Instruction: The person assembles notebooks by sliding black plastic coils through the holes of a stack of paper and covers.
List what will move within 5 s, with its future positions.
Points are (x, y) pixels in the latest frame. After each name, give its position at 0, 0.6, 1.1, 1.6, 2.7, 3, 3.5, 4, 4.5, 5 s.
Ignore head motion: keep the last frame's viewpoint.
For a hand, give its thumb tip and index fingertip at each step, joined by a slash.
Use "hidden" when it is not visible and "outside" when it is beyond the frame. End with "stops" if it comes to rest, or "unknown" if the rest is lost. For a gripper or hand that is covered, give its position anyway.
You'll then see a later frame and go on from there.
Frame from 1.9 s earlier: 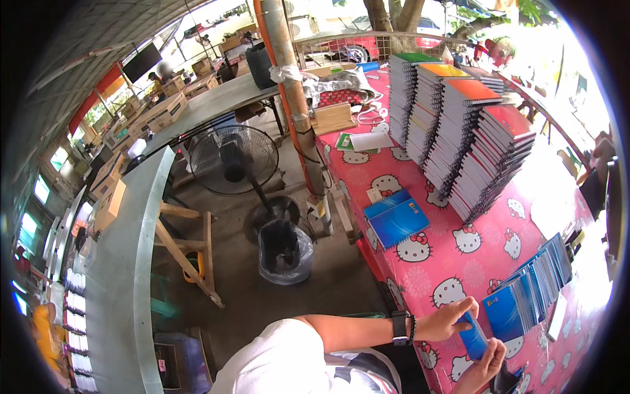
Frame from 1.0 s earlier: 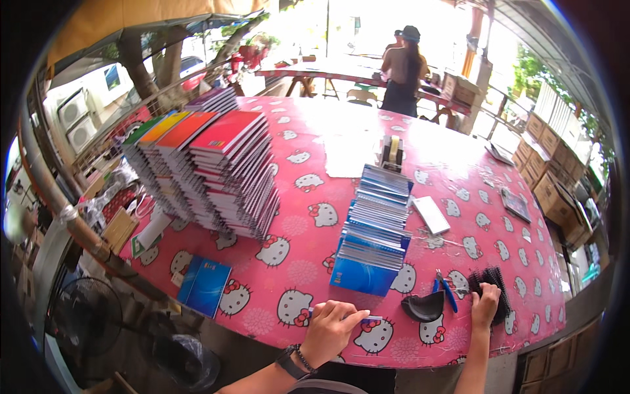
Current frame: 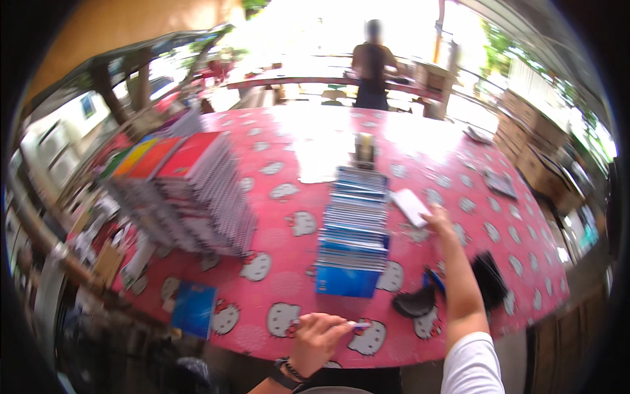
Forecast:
small blue notebook: (333, 324) (340, 326) (340, 328) (346, 316) (340, 313) (335, 307) (341, 319) (341, 323) (338, 326) (338, 334)
red notebook cover with white back: (411, 208) (422, 180) (321, 213) (251, 257) (448, 227) stops
black spiral coil: hidden hidden hidden hidden hidden hidden (468, 276) (388, 322) (382, 329) (381, 335)
left hand: (338, 331)/(352, 325) (349, 331)/(362, 323) (348, 328)/(360, 324) (358, 324)/(366, 321) (357, 314)/(365, 310) (337, 309)/(345, 307) (345, 319)/(348, 312) (346, 326)/(348, 319) (346, 329)/(348, 322) (344, 335)/(346, 330)
right hand: (420, 214)/(431, 205) (434, 188)/(439, 184) (359, 231)/(361, 227) (289, 244)/(305, 217) (479, 277)/(483, 270) (453, 291)/(460, 287) (473, 280)/(471, 267) (382, 327)/(380, 317) (381, 330)/(380, 328) (382, 338)/(372, 329)

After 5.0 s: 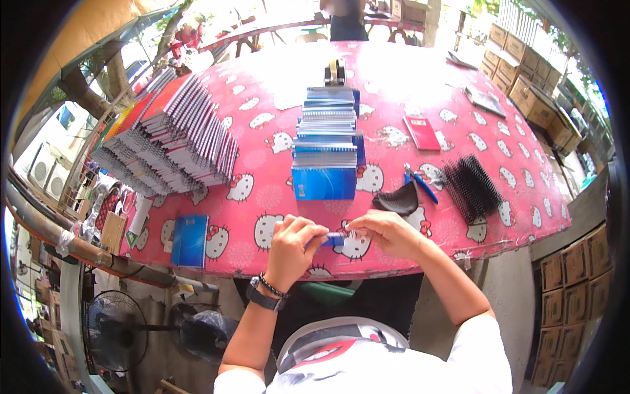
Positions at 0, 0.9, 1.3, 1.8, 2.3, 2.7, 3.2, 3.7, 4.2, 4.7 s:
small blue notebook: (317, 238) (311, 237) (323, 241) (327, 242) (318, 253) (315, 239) (320, 247) (322, 234) (312, 239) (302, 243)
black curved rubber pad: (398, 200) (400, 199) (387, 207) (363, 219) (360, 219) (346, 226) (329, 221) (326, 212) stops
black spiral coil: (360, 234) (373, 246) hidden hidden hidden (352, 243) (344, 248) (328, 225) (324, 232) (309, 235)
left hand: (324, 240)/(324, 233) (356, 246)/(351, 229) (343, 245)/(332, 235) (351, 247)/(339, 234) (344, 243)/(308, 200) (323, 240)/(307, 225) (320, 250)/(306, 234) (315, 234)/(311, 228) (313, 243)/(306, 232) (309, 245)/(305, 236)
right hand: (362, 239)/(349, 228) (396, 218)/(410, 179) (375, 216)/(382, 189) (349, 215)/(350, 193) (348, 215)/(346, 201) (361, 224)/(350, 224) (335, 224)/(331, 218) (330, 240)/(324, 208) (309, 241)/(312, 223) (303, 252)/(311, 232)

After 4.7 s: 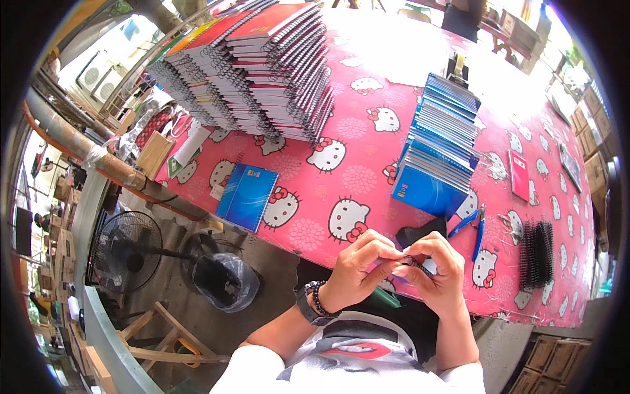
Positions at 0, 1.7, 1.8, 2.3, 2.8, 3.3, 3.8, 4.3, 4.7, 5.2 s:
small blue notebook: (399, 264) (244, 191) stops
small blue notebook: (428, 192) (428, 194) (426, 193) (397, 248) (407, 253) (407, 248) (406, 249) (403, 253) (391, 251) (393, 255)
black curved rubber pad: (420, 233) (420, 233) (420, 233) (420, 233) (420, 233) (420, 233) (420, 233) (420, 233) (420, 233) (453, 233)
black spiral coil: (413, 263) (258, 195) stops
black spiral coil: hidden hidden hidden (516, 241) (511, 236) (459, 264) (455, 267) (448, 272) (445, 283) (452, 294)
left hand: (396, 262)/(399, 253) (429, 190)/(440, 176) (426, 186)/(436, 177) (398, 251)/(407, 248) (405, 253)/(420, 250) (416, 255)/(418, 246) (414, 257)/(417, 247) (415, 266)/(425, 250) (420, 276)/(430, 269) (423, 283)/(429, 268)
right hand: (391, 270)/(409, 253) (461, 250)/(463, 234) (474, 248)/(478, 235) (512, 246)/(519, 241) (507, 243)/(511, 225) (447, 263)/(450, 249) (444, 269)/(445, 258) (441, 274)/(447, 243) (439, 272)/(437, 239) (460, 238)/(466, 223)

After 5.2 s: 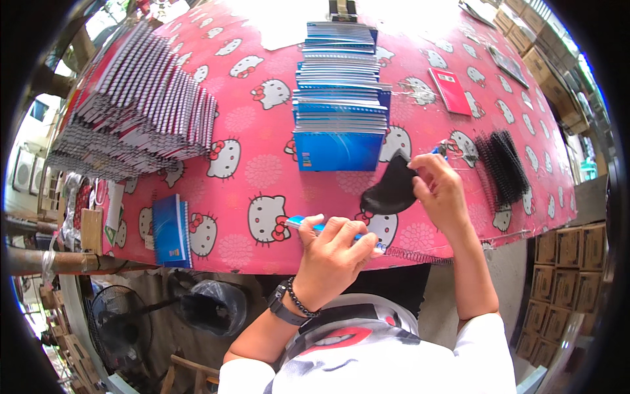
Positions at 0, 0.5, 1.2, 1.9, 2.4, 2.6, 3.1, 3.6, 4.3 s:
small blue notebook: (333, 234) (337, 238) (341, 239) (340, 242) (345, 238) (354, 235) (356, 241) (312, 254) (186, 227)
black curved rubber pad: (391, 187) (403, 196) (382, 206) (352, 221) (414, 154) (448, 158) (443, 155) stops
black spiral coil: (415, 256) (399, 265) (382, 256) (382, 250) (358, 237) (363, 223) (359, 234) (332, 240) hidden
left hand: (378, 254)/(376, 237) (344, 251)/(340, 237) (348, 243)/(331, 219) (335, 242)/(318, 228) (333, 238)/(316, 223) (332, 227)/(319, 218) (340, 242)/(337, 229) (326, 245)/(317, 239) (189, 175)/(185, 165)
right hand: (406, 186)/(406, 167) (399, 233)/(396, 191) (378, 254)/(374, 212) (357, 261)/(346, 220) (400, 191)/(412, 147) (430, 183)/(451, 152) (341, 252)/(352, 228) (324, 256)/(323, 235) (395, 217)/(395, 205)

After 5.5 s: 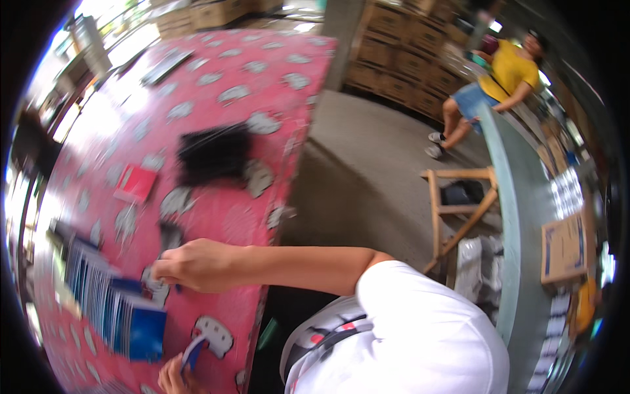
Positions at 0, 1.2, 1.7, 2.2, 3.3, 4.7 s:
small blue notebook: (191, 355) (189, 359) (185, 369) (180, 366) (188, 370) (203, 375)
pinkish-red notebook cover: hidden (225, 79) (254, 67) (244, 77) (140, 167) (146, 187)
black curved rubber pad: (170, 237) (170, 237) (170, 237) (170, 237) (170, 237) (202, 352)
black spiral coil: hidden (208, 334) (222, 324) (220, 316) (230, 326) (231, 351)
left hand: (187, 362)/(177, 354) (198, 350)/(183, 343) (205, 353)/(197, 350) (207, 353)/(196, 349) (215, 356)/(201, 353) (222, 360)/(178, 363)
right hand: (177, 277)/(165, 269) (202, 333)/(194, 334) (248, 88)/(238, 76) (251, 85)/(248, 78) (153, 147)/(153, 129) (218, 366)/(208, 355)

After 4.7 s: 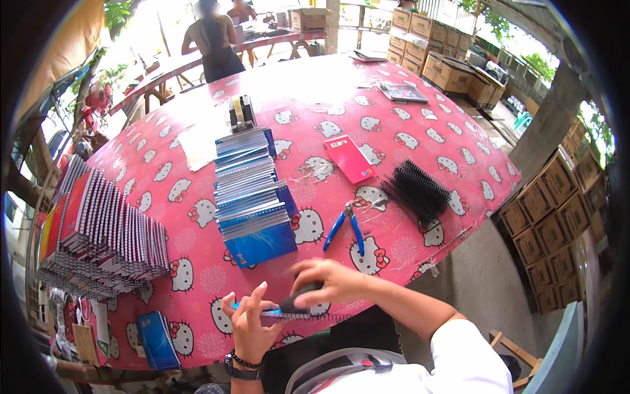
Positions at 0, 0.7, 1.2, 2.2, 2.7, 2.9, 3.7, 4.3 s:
small blue notebook: (268, 311) (274, 312) (287, 303) (275, 311) (274, 306) (263, 311) (157, 334) (156, 338)
black curved rubber pad: (303, 296) (288, 298) (290, 288) (276, 267) (276, 267) (276, 267) (353, 239) (341, 241)
black spiral coil: (310, 316) (298, 318) (312, 305) (286, 296) (282, 297) (276, 299) (177, 333) (166, 337)
left hand: (288, 316)/(263, 285) (269, 318)/(245, 305) (279, 310)/(261, 297) (268, 305)/(261, 301) (265, 304)/(258, 301) (260, 304)/(252, 298) (137, 360)/(135, 363) (270, 237)/(269, 220)
right hand: (304, 316)/(294, 303) (291, 317)/(281, 307) (293, 294)/(284, 287) (271, 305)/(268, 288) (265, 308)/(264, 291) (262, 309)/(256, 295) (342, 271)/(345, 251) (365, 226)/(367, 215)

